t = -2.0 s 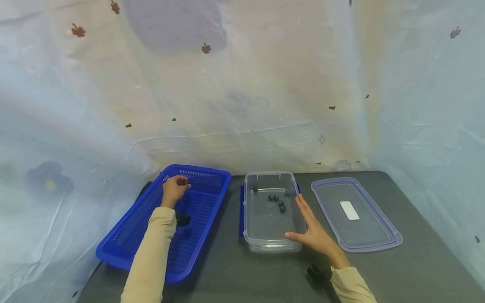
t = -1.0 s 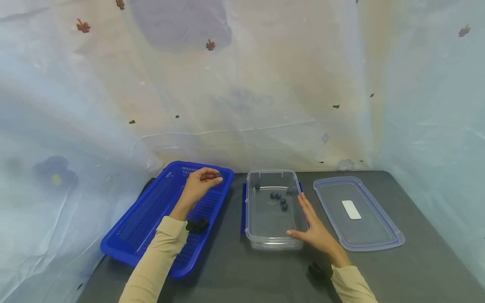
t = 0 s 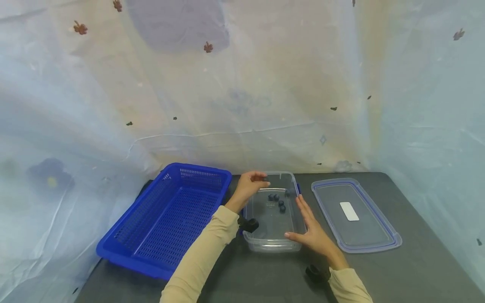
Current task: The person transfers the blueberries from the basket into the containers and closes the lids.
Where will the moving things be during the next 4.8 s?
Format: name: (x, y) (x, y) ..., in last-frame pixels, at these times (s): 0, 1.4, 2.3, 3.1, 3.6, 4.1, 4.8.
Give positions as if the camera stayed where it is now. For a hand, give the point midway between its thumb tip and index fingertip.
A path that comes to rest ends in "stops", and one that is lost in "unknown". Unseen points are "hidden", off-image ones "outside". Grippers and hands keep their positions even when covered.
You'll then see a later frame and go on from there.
blueberry: (265, 179) hidden hidden (273, 203) stops
clear plastic lid with blue seal and label: (354, 214) (354, 214) (354, 214) (354, 214) (354, 214) (354, 212) (356, 204)
left hand: (266, 181) (276, 206) (278, 183) (330, 187) (330, 211) (331, 218) (328, 204)
right hand: (289, 217) (289, 217) (297, 205) (368, 185) (383, 210) (385, 217) (382, 212)

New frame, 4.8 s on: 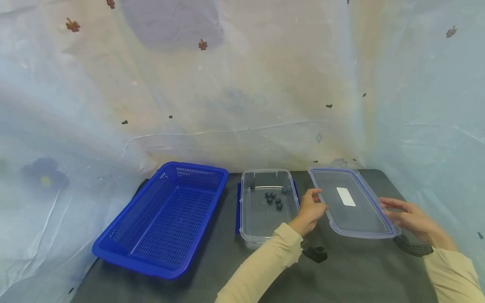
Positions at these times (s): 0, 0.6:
clear plastic lid with blue seal and label: (351, 200) (330, 190)
left hand: (324, 201) (297, 191)
right hand: (377, 208) (361, 196)

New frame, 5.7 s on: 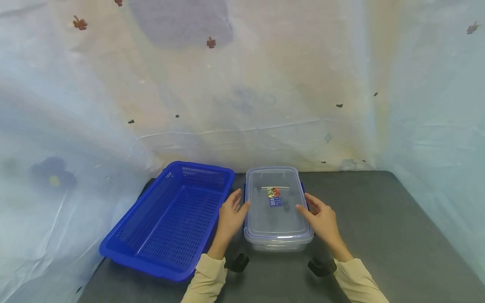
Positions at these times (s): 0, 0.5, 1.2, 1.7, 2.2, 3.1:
left hand: (242, 196) (247, 207) (248, 208) (251, 207) (252, 210) (252, 204)
right hand: (300, 200) (300, 204) (301, 206) (304, 204) (310, 204) (306, 200)

